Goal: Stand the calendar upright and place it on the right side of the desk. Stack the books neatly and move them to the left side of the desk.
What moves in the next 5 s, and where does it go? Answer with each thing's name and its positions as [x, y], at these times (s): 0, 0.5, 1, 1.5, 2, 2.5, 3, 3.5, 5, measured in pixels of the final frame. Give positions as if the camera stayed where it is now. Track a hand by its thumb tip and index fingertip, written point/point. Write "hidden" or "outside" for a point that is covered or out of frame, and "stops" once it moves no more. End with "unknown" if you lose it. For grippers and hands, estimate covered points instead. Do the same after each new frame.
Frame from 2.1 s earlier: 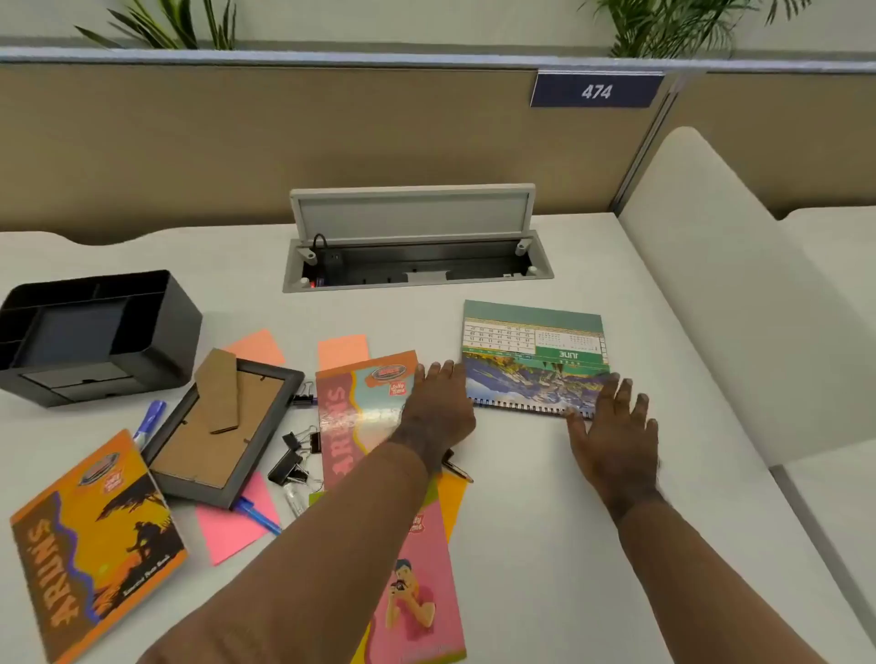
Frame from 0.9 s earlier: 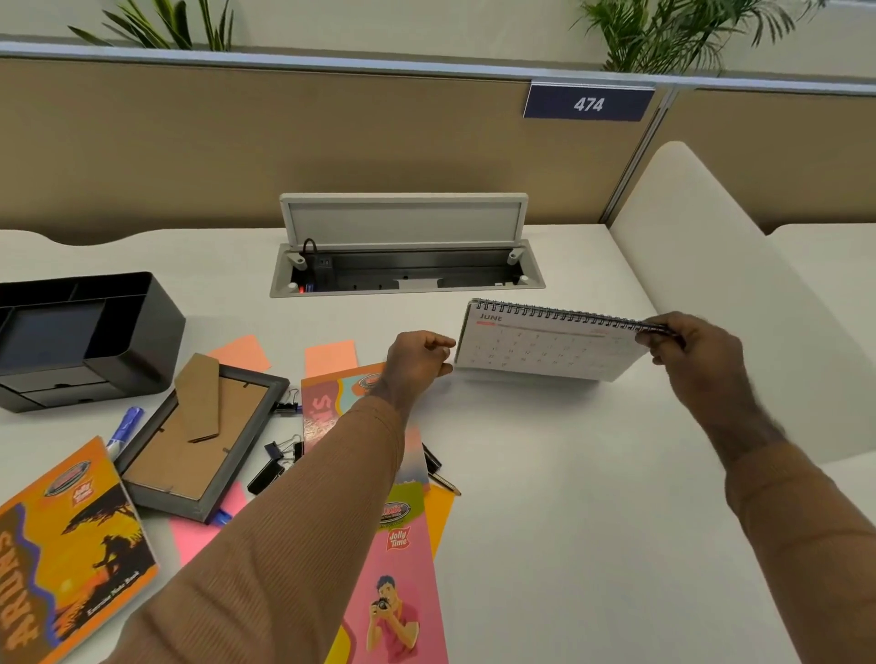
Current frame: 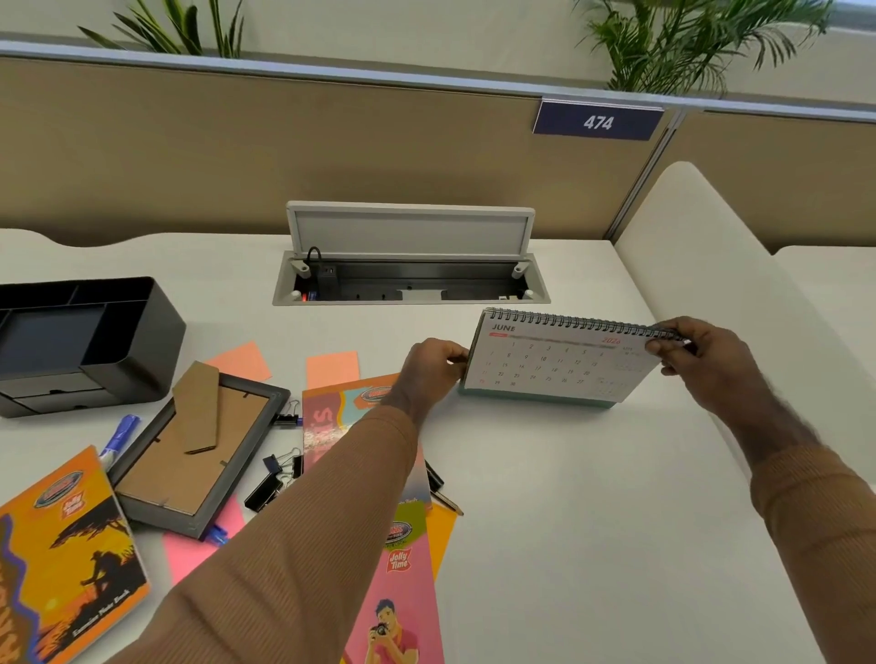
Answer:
pink and yellow notebook: [393, 609] [393, 609] [393, 609] [393, 609] [393, 609] [393, 609] [393, 609] [393, 609] [231, 549]
pink and light blue notebook: [339, 418] [339, 418] [339, 418] [339, 418] [339, 418] [339, 418] [339, 418] [339, 418] [344, 456]
left hand: [466, 361]/[471, 358] [460, 356]/[470, 356] [460, 350]/[468, 353] [464, 349]/[473, 350] [458, 350]/[469, 345] [404, 380]/[406, 341] [234, 501]/[213, 428] [117, 554]/[78, 481] [65, 617]/[86, 562]
right hand: [651, 341]/[646, 333] [622, 384]/[631, 370] [626, 401]/[619, 392] [628, 404]/[623, 392] [626, 412]/[631, 394] [652, 427]/[693, 398] [519, 517]/[574, 451] [393, 595]/[444, 535] [362, 474]/[409, 430]

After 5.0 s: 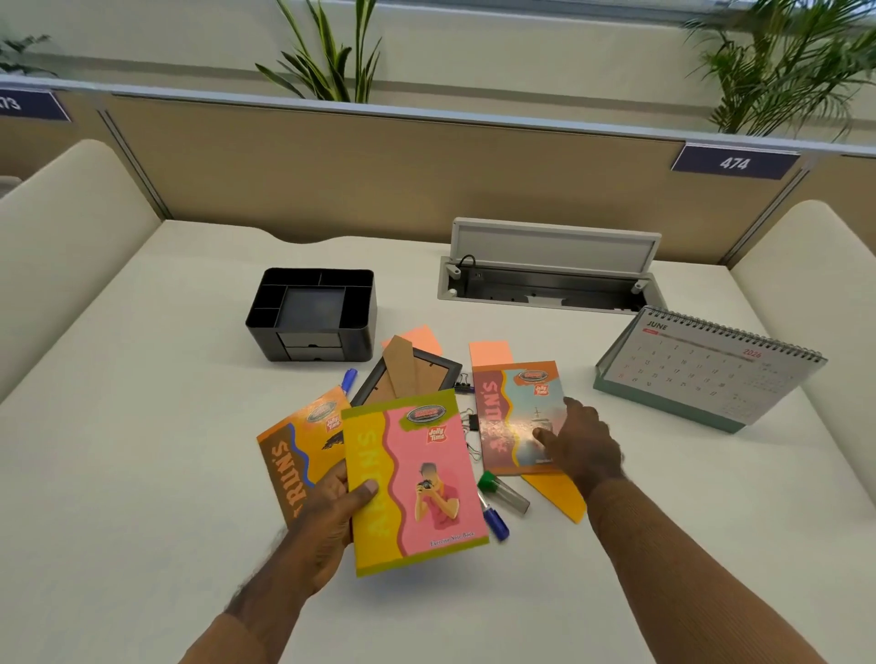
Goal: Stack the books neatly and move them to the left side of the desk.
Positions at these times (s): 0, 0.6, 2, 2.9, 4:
pink and yellow notebook: [413, 479] [395, 475] hidden hidden hidden
pink and light blue notebook: [520, 416] [528, 409] [337, 462] [252, 494] [216, 492]
orange notebook: [304, 452] [304, 452] [400, 416] [346, 447] [307, 446]
left hand: [375, 482]/[374, 454] [354, 474]/[350, 451] [293, 468]/[303, 453] [198, 507]/[204, 485] [201, 469]/[232, 454]
right hand: [533, 431]/[566, 404] [554, 404]/[555, 402] [395, 424]/[404, 402] [355, 456]/[355, 452] [332, 438]/[332, 428]

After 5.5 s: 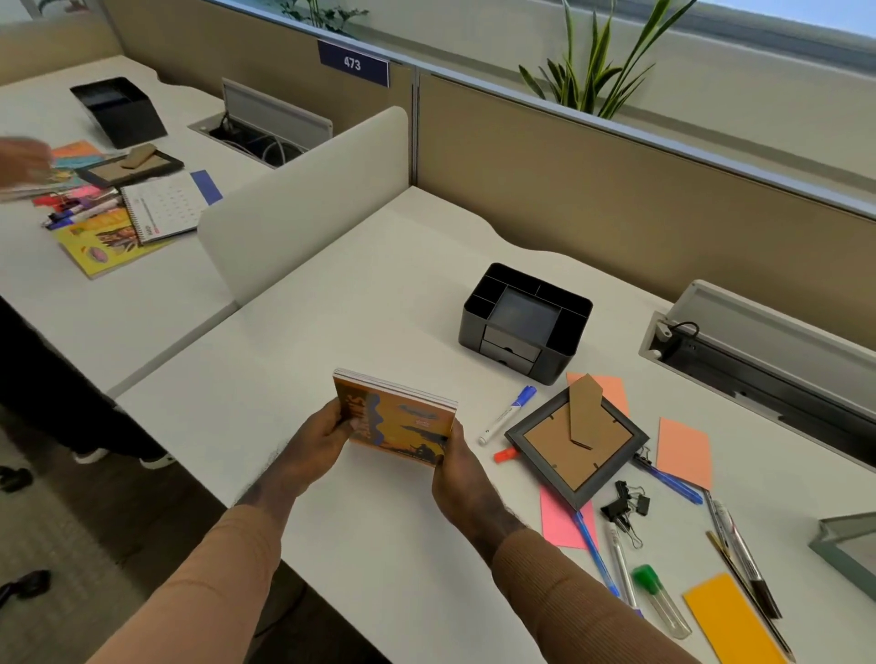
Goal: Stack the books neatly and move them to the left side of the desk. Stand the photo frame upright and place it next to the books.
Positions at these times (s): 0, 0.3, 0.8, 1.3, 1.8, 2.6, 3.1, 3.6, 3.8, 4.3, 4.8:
orange notebook: [394, 419] [389, 410] [394, 409] [357, 398] [316, 373] [317, 366] stops
dark photo frame: [576, 442] [576, 442] [576, 442] [576, 442] [576, 442] [576, 442] [576, 442] [576, 442] [578, 441] [581, 440] [602, 432]
left hand: [357, 421]/[368, 399] [349, 411]/[363, 396] [350, 411]/[365, 400] [320, 380]/[326, 383] [282, 355]/[286, 359] [289, 345]/[283, 346] [349, 359]/[348, 339] [523, 468]/[519, 419] [531, 436]/[528, 412] [538, 432]/[539, 418] [553, 411]/[561, 412]
right hand: [438, 459]/[426, 412] [431, 443]/[422, 405] [445, 434]/[421, 420] [397, 418]/[394, 420] [430, 430]/[424, 421] [441, 430]/[427, 426] [478, 447]/[478, 421] [570, 502]/[614, 462] [565, 500]/[597, 461] [580, 503]/[586, 466] [621, 497]/[623, 467]

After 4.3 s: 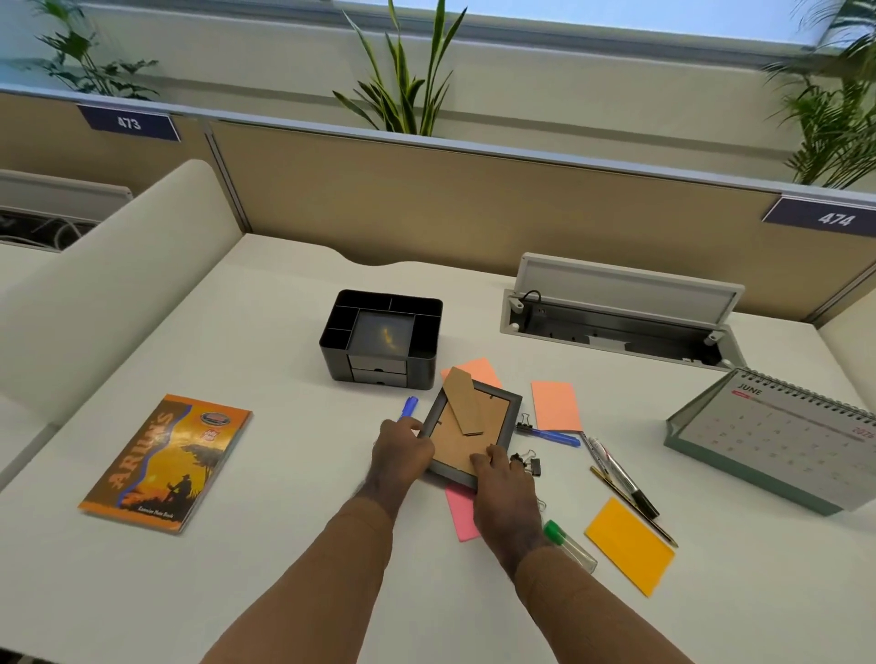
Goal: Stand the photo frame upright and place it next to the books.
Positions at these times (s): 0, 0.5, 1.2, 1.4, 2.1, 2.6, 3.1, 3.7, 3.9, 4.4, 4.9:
dark photo frame: [468, 430] [480, 416] [487, 397] [478, 401] [383, 430] [280, 397] [256, 348] [254, 338] [253, 339] [245, 337] [245, 337]
left hand: [422, 440]/[422, 425] [429, 415]/[437, 413] [437, 401]/[444, 403] [424, 413]/[436, 408] [333, 424]/[336, 406] [238, 402]/[241, 404] [205, 358]/[210, 361] [210, 353]/[213, 356] [211, 357]/[215, 360] [190, 351]/[195, 345] [262, 411]/[252, 378]
right hand: [478, 490]/[474, 454] [507, 471]/[501, 442] [536, 370]/[519, 355] [525, 363]/[510, 348] [408, 369]/[393, 368] [298, 343]/[286, 336] [273, 298]/[259, 292] [269, 286]/[256, 281] [276, 290]/[263, 276] [292, 306]/[284, 271] [388, 415]/[401, 364]

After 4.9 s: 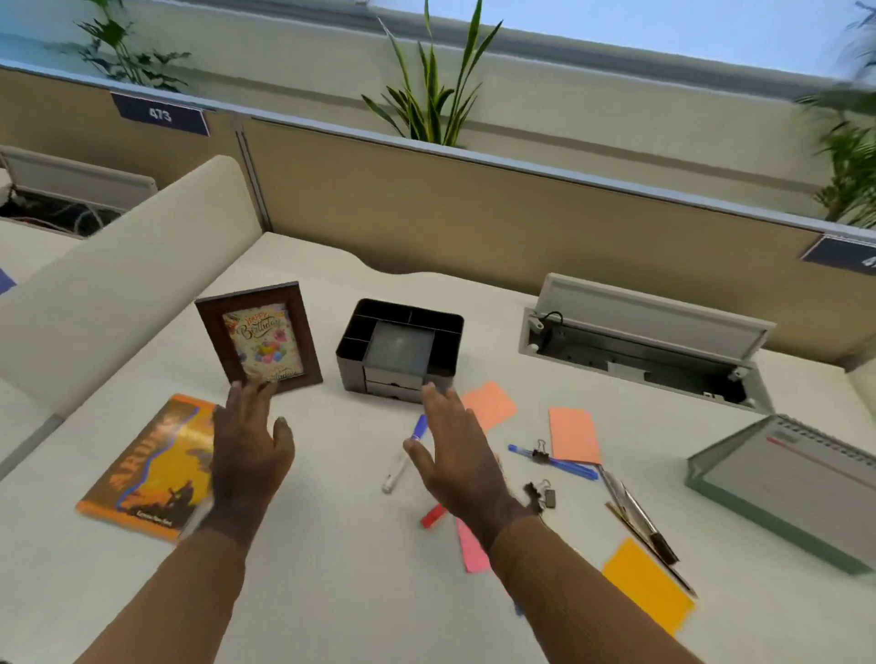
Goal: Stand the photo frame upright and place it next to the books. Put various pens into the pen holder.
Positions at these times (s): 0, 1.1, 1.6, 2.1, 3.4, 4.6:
black-capped marker: [643, 523] [664, 526] [667, 499] [632, 558] [347, 350] [361, 355]
blue-capped white marker: [558, 597] [558, 597] [558, 597] [558, 597] [539, 549] [540, 568]
left hand: [277, 424]/[269, 388] [534, 597]/[517, 526] [538, 582]/[532, 512] [547, 536]/[552, 515] [338, 342]/[336, 333] [414, 441]/[424, 409]
right hand: [409, 440]/[425, 386] [674, 548]/[673, 518] [667, 527]/[660, 507] [577, 557]/[586, 536] [551, 553]/[553, 529] [548, 599]/[552, 581]

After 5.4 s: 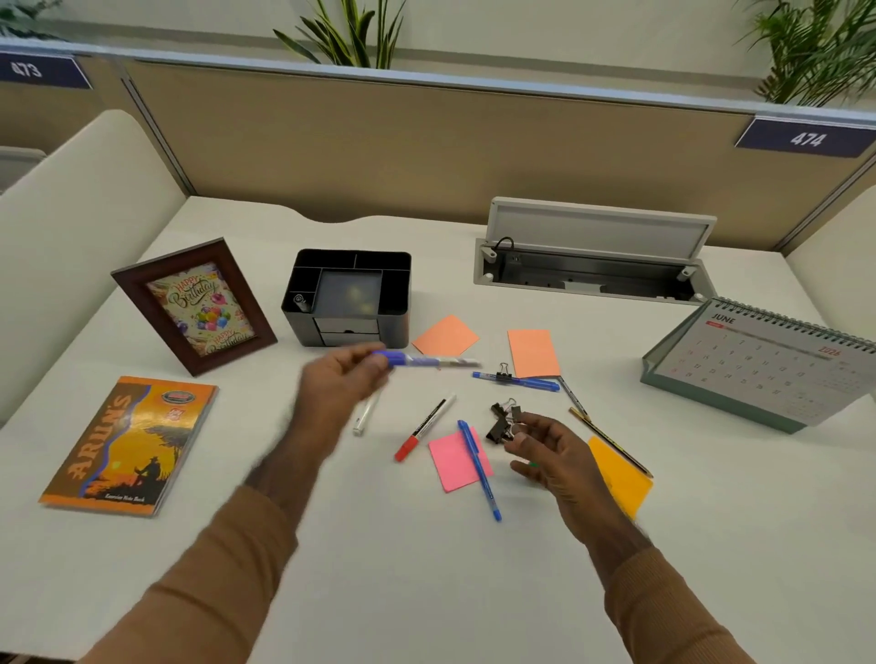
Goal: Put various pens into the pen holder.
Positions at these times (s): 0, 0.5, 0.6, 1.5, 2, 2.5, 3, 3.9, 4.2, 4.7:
blue-capped white marker: [424, 360] [267, 279] [277, 287] [290, 301] [282, 301] stops
red-capped marker: [426, 427] [426, 427] [426, 427] [424, 404] [452, 388] [452, 382] [261, 262] [296, 293] [294, 298] [288, 293]
blue-capped white marker: [365, 411] [365, 411] [365, 411] [365, 411] [365, 411] [365, 411] [365, 411] [365, 411] [365, 411] [377, 395]
left hand: [378, 363]/[382, 350] [238, 265]/[233, 253] [256, 276]/[254, 263] [274, 295]/[272, 276] [363, 365]/[371, 350] [402, 390]/[406, 378] [225, 254]/[218, 242] [287, 280]/[290, 274] [280, 291]/[289, 274] [258, 297]/[258, 261]
right hand: [512, 438]/[516, 418] [488, 439]/[480, 426] [474, 438]/[465, 426] [407, 437]/[417, 425] [425, 406]/[430, 392] [421, 391]/[426, 370] [476, 390]/[480, 373] [443, 405]/[436, 392] [373, 442]/[362, 411] [394, 418]/[394, 408]

